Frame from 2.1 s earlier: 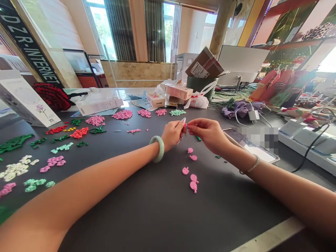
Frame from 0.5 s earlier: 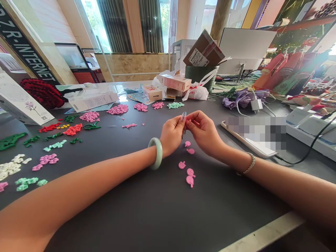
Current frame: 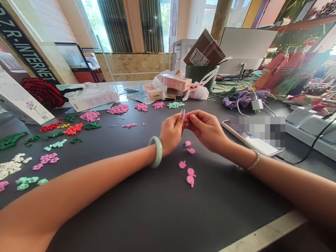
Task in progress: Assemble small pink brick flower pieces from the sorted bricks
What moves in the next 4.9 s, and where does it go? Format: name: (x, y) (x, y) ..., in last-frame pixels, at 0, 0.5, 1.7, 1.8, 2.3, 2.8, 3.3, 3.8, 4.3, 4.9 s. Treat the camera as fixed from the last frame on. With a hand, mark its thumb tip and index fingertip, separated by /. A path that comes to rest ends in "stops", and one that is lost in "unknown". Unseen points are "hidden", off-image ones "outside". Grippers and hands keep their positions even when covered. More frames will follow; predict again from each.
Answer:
pink brick petal piece: (185, 120) (187, 120) hidden hidden (198, 136) (185, 120) (188, 121) (190, 122) (190, 120) (195, 124)
tiny pink brick stud: (144, 124) (144, 124) (144, 124) (144, 124) (145, 122) (185, 112) (188, 119) (189, 121) (189, 119) (197, 122)
left hand: (187, 109)/(183, 127) (187, 114)/(184, 131) (207, 149)/(194, 155) (225, 176)/(202, 176) (200, 135)/(193, 146) (186, 112)/(182, 130) (193, 114)/(183, 133) (193, 114)/(184, 135) (192, 115)/(188, 133) (198, 127)/(191, 135)
right hand: (189, 116)/(186, 119) (181, 121)/(186, 125) (160, 123)/(155, 124) (155, 124)/(148, 124) (147, 122)/(147, 124) (185, 113)/(189, 113) (188, 125)/(191, 121) (187, 125)/(191, 124) (191, 120)/(194, 123) (195, 126)/(197, 125)

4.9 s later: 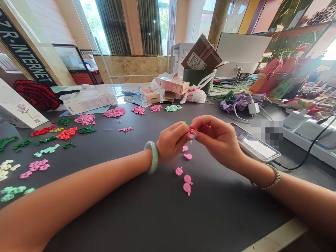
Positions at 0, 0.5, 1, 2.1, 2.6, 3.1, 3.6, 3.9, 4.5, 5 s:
left hand: (194, 135)/(187, 141) (193, 143)/(186, 146) (192, 135)/(185, 143) (194, 121)/(187, 140) (194, 121)/(189, 142) (194, 123)/(188, 143) (191, 126)/(188, 146) (192, 127)/(189, 148) (190, 120)/(189, 139) (190, 122)/(189, 138)
right hand: (190, 134)/(193, 132) (191, 142)/(197, 139) (190, 138)/(194, 136) (190, 131)/(192, 128) (191, 132)/(193, 138) (193, 131)/(192, 137) (193, 132)/(193, 139) (194, 132)/(193, 139) (195, 131)/(188, 132) (192, 130)/(192, 132)

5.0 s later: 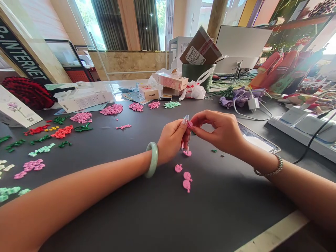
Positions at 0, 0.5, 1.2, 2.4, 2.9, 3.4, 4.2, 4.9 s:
pink brick petal piece: (190, 124) (190, 125) (176, 112) (151, 104) (163, 110) (182, 120) (185, 120) (188, 127)
small pink brick connector: hidden hidden hidden hidden hidden (127, 127) (126, 126) (201, 121)
left hand: (189, 118)/(187, 135) (191, 118)/(187, 136) (177, 108)/(174, 124) (152, 101)/(151, 105) (181, 127)/(185, 130) (181, 122)/(188, 123) (184, 123)/(191, 120) (188, 129)/(188, 130)
right hand: (191, 126)/(191, 128) (191, 128)/(190, 129) (172, 119)/(179, 115) (158, 107)/(159, 110) (146, 114)/(144, 114) (131, 126)/(130, 129) (131, 126)/(131, 129) (195, 122)/(204, 123)

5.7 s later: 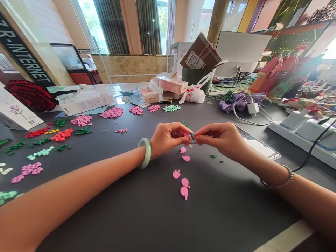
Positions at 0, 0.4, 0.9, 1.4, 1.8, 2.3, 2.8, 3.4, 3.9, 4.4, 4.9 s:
pink brick petal piece: (187, 136) (189, 137) (190, 140) (191, 141) (192, 139) (191, 141) (192, 142) (193, 136) (193, 134) (190, 130) (193, 135)
small pink brick connector: (194, 137) (193, 137) (192, 139) (192, 141) (193, 139) (192, 140) (193, 142) (195, 136) (198, 137) (198, 130) (197, 135)
left hand: (197, 142)/(191, 136) (199, 143)/(191, 139) (202, 146)/(193, 143) (194, 144)/(193, 146) (194, 142)/(192, 142) (190, 144)/(189, 138) (190, 144)/(189, 140) (195, 141)/(191, 135) (195, 140)/(194, 135) (194, 135)/(194, 130) (197, 139)/(196, 135)
right hand: (193, 139)/(194, 140) (192, 139)/(193, 135) (189, 141)/(192, 141) (187, 141)/(194, 141) (193, 138)/(193, 142) (194, 140)/(189, 143) (194, 141)/(191, 146) (191, 135)/(192, 140) (194, 134)/(196, 137) (197, 131)/(200, 129) (196, 136)/(208, 133)

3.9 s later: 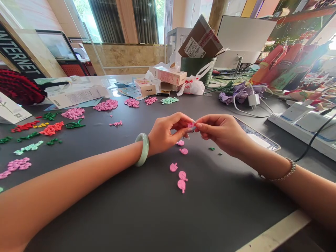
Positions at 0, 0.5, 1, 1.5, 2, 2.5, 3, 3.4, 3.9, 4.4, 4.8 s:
small pink brick connector: (196, 128) (196, 121) (196, 127) (193, 127) (192, 128) (192, 127) (192, 127) (192, 129) hidden hidden hidden
left hand: (193, 131)/(192, 126) (192, 126)/(192, 121) (195, 131)/(194, 127) (196, 126)/(192, 127) (199, 135)/(192, 129) (195, 132)/(195, 128) (194, 132)/(196, 125) (197, 135)/(195, 127) (192, 133)/(194, 121) (194, 132)/(186, 111) (194, 133)/(184, 119)
right hand: (192, 125)/(194, 129) (195, 122)/(198, 120) (194, 128)/(207, 124) (192, 129)/(202, 127) (191, 129)/(202, 128) (191, 128)/(202, 128) (191, 128)/(202, 128) (190, 128)/(201, 128) (189, 129)/(197, 127) (189, 131)/(189, 129) (187, 132)/(189, 132)

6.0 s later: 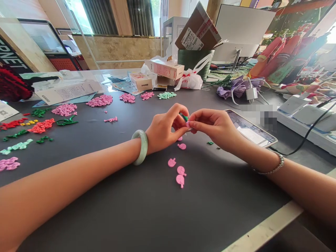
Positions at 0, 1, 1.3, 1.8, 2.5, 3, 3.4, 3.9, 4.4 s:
pink brick petal piece: (188, 125) (189, 125) (190, 126) (188, 128) (189, 125) (188, 142) stops
left hand: (190, 129)/(188, 120) (193, 129)/(185, 129) (191, 130)/(183, 132) (190, 131)/(183, 135) (195, 131)/(180, 131) (154, 98)/(152, 102) (151, 108)/(146, 106) (154, 110)/(146, 108) (153, 111)/(145, 107)
right hand: (185, 125)/(189, 127) (186, 126)/(189, 127) (187, 126)/(189, 128) (186, 128)/(189, 128) (187, 125)/(191, 127) (190, 140)/(187, 144) (188, 136)/(186, 140) (157, 98)/(151, 99) (144, 99)/(142, 104)

